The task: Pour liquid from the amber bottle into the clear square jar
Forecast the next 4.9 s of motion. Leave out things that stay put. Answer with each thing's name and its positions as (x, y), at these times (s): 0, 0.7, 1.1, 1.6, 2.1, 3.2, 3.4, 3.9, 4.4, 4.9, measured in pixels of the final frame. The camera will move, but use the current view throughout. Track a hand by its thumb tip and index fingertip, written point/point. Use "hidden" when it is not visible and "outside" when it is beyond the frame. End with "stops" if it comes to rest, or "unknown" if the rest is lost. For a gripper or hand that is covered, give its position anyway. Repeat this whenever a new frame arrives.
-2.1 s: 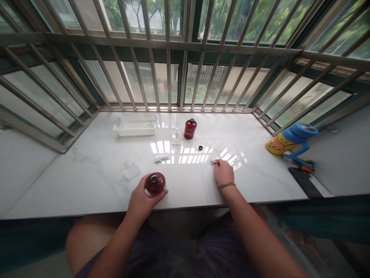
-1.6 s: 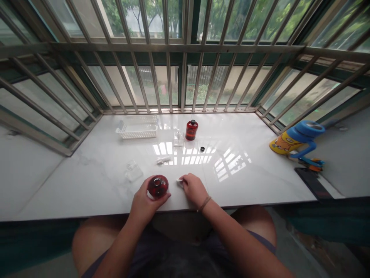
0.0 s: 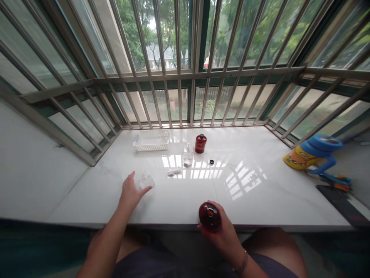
amber bottle: (210, 216) (211, 214) (210, 213) (208, 211) (210, 209) (211, 207) stops
clear square jar: (146, 182) (178, 212) (185, 224) stops
left hand: (149, 184)/(137, 173) (183, 220)/(174, 199) (193, 236)/(184, 210) stops
right hand: (201, 226)/(208, 203) (208, 224)/(213, 201) (213, 216)/(210, 200) (213, 211)/(206, 198) (213, 210)/(205, 199) (215, 208)/(203, 199) stops

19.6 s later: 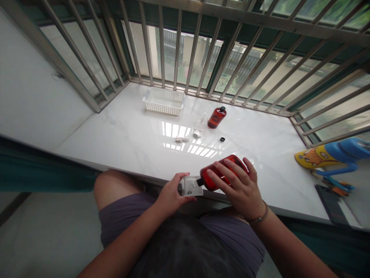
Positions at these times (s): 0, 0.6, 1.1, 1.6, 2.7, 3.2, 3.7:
amber bottle: (222, 172) (222, 172) (222, 172) (214, 179) (230, 158) (229, 159) (228, 153)
clear square jar: (191, 186) (192, 186) (192, 186) (192, 187) (178, 156) (182, 154) (178, 152)
left hand: (196, 200)/(189, 176) (197, 200)/(189, 176) (196, 201)/(189, 176) (196, 202)/(189, 176) (182, 164)/(175, 148) (183, 162)/(179, 147) (180, 160)/(177, 144)
right hand: (220, 178)/(209, 173) (220, 177)/(209, 173) (220, 178)/(208, 172) (218, 182)/(211, 170) (222, 162)/(234, 151) (221, 162)/(233, 151) (220, 157)/(230, 149)

